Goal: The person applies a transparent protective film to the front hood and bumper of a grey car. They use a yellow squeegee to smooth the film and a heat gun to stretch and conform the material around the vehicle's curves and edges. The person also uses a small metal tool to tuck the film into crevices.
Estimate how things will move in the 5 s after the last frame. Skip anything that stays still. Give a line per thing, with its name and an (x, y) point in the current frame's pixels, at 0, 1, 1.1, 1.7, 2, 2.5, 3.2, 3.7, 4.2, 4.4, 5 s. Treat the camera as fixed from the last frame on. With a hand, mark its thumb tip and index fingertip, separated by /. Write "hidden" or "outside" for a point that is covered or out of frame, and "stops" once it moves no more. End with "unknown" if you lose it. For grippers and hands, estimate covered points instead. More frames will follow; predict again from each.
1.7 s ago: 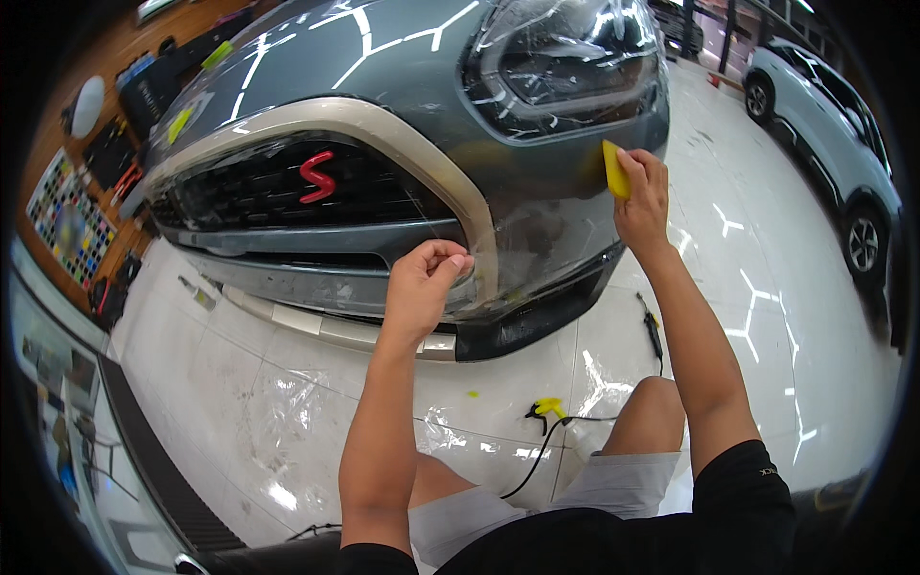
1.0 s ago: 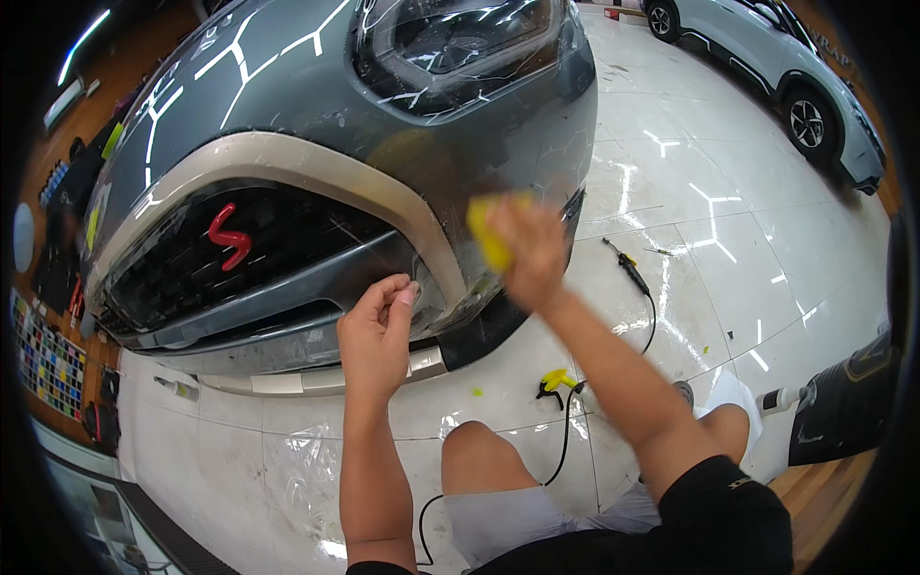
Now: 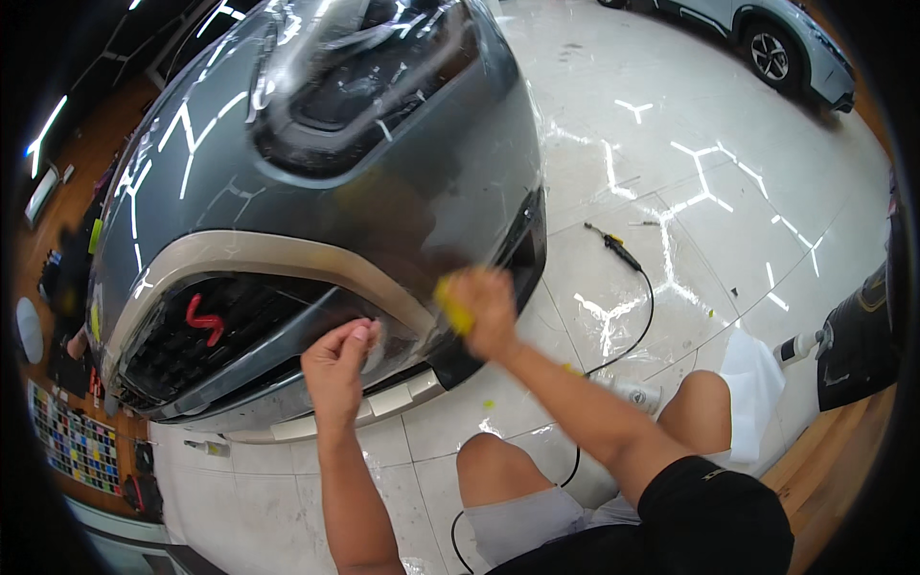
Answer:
yellow squeegee: (454, 305) (523, 195) (493, 274) (466, 278) (427, 154) (398, 183) (469, 142) (505, 117) (526, 67) (382, 277) (416, 308)
transparent protective film: (407, 328) (403, 327) (402, 320) (389, 334) (398, 330) (402, 317) (411, 316) (407, 323) (397, 330) (391, 342) (372, 373)
left hand: (360, 328)/(366, 322) (327, 346)/(336, 345) (326, 345)/(334, 344) (333, 352)/(340, 354) (348, 339)/(356, 338) (359, 328)/(369, 326) (363, 334)/(364, 322) (352, 339)/(357, 329) (347, 340)/(354, 331) (349, 342)/(354, 334) (337, 356)/(339, 348)
right hand: (462, 305)/(448, 285) (509, 212)/(509, 189) (481, 280)/(477, 257) (469, 288)/(457, 257) (430, 190)/(425, 154) (422, 194)/(411, 164) (459, 169)/(449, 142) (486, 151)/(478, 127) (509, 98)/(502, 76) (420, 269)/(395, 235) (415, 292)/(387, 264)

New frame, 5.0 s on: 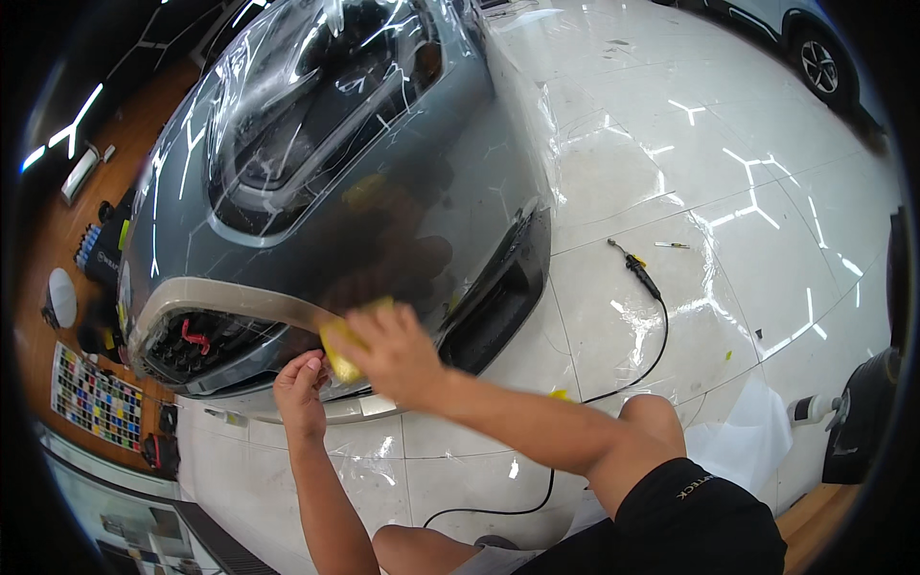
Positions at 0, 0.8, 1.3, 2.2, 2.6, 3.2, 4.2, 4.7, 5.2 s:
yellow squeegee: (342, 349) (448, 302) (508, 441) (516, 444) stops
black steam gun with hose: (641, 275) (641, 275) (641, 275) (644, 282) (631, 315) (560, 372) (500, 358) stops
transparent protective film: (342, 382) (368, 360) (379, 362) (402, 349) (393, 355) (417, 345) (418, 329) (428, 329) (423, 346)
left hand: (312, 363)/(316, 356) (322, 367)/(321, 360) (338, 377)/(336, 354) (418, 369)/(422, 365) (407, 375)/(406, 371) (420, 366)/(418, 364) (425, 360)/(419, 355) (440, 362)/(426, 355) (442, 374)/(433, 368)
right hand: (372, 320)/(345, 292) (459, 326)/(445, 298) (507, 441)/(505, 429) (666, 351)/(671, 334) (644, 339)/(642, 313) (571, 386)/(562, 359) (494, 375)/(501, 354) stops

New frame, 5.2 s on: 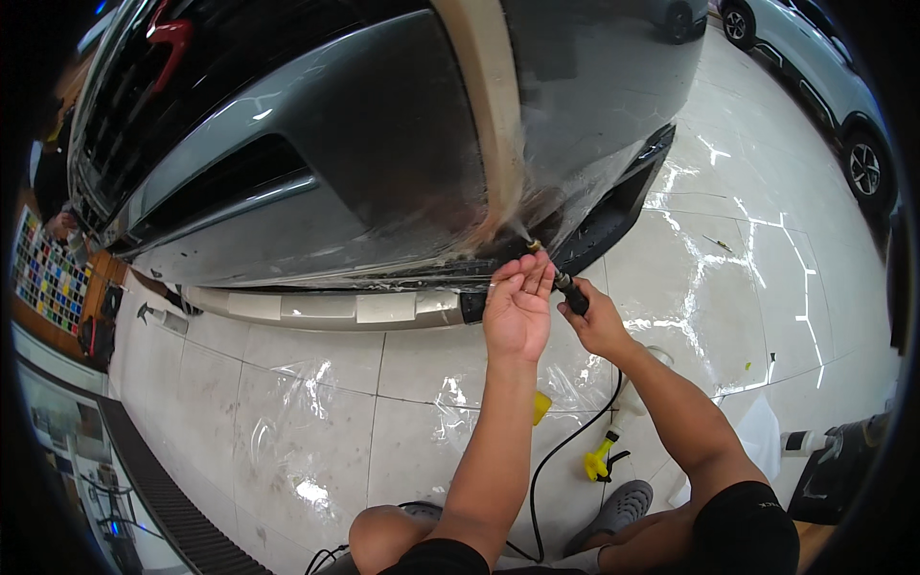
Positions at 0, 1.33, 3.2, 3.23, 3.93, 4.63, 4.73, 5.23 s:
black steam gun with hose: (569, 290) (569, 297) (568, 374) stops
transparent protective film: (503, 230) (487, 247) (353, 272) (371, 273) (491, 308) (451, 323) (458, 323) (467, 304)
small slim metal tool: (722, 246) (722, 246) (700, 282) (709, 279) (707, 318) stops
left hand: (518, 279)/(509, 266) (482, 288)/(474, 290) (306, 300)/(284, 294) (316, 293)/(292, 285) (480, 333)/(485, 333) (460, 360)/(462, 345) (463, 362)/(464, 350) (467, 342)/(469, 326)
right hand: (562, 307)/(569, 282) (559, 310)/(566, 290) (713, 288)/(715, 283) (715, 289)/(715, 285) (516, 327)/(512, 320) (490, 360)/(474, 348) (490, 365)/(475, 350) (492, 346)/(483, 332)

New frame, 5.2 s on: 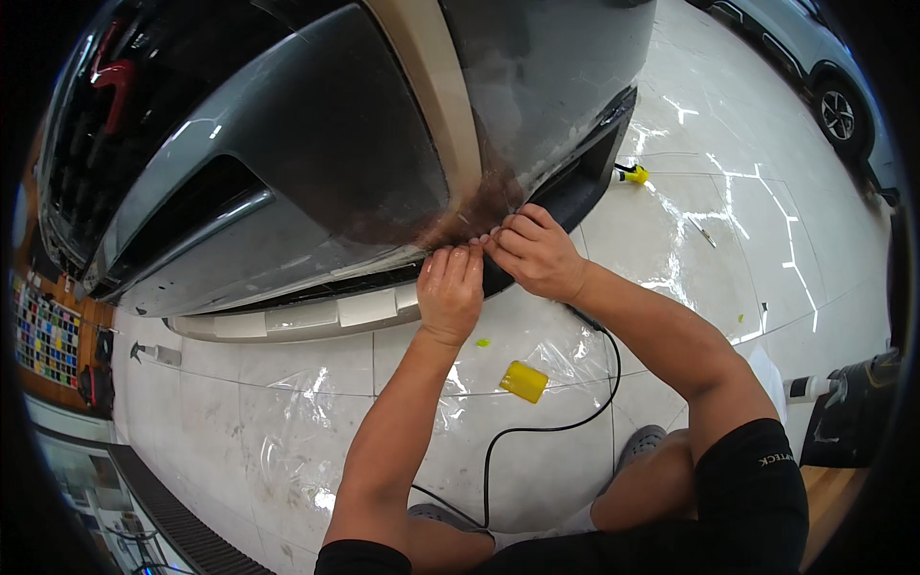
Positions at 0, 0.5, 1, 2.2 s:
yellow squeegee: (523, 381) (523, 381) (523, 381) (565, 364)
right hand: (505, 260)/(492, 244) (503, 251)/(499, 245) (557, 247)/(544, 233) (571, 379)/(575, 348)

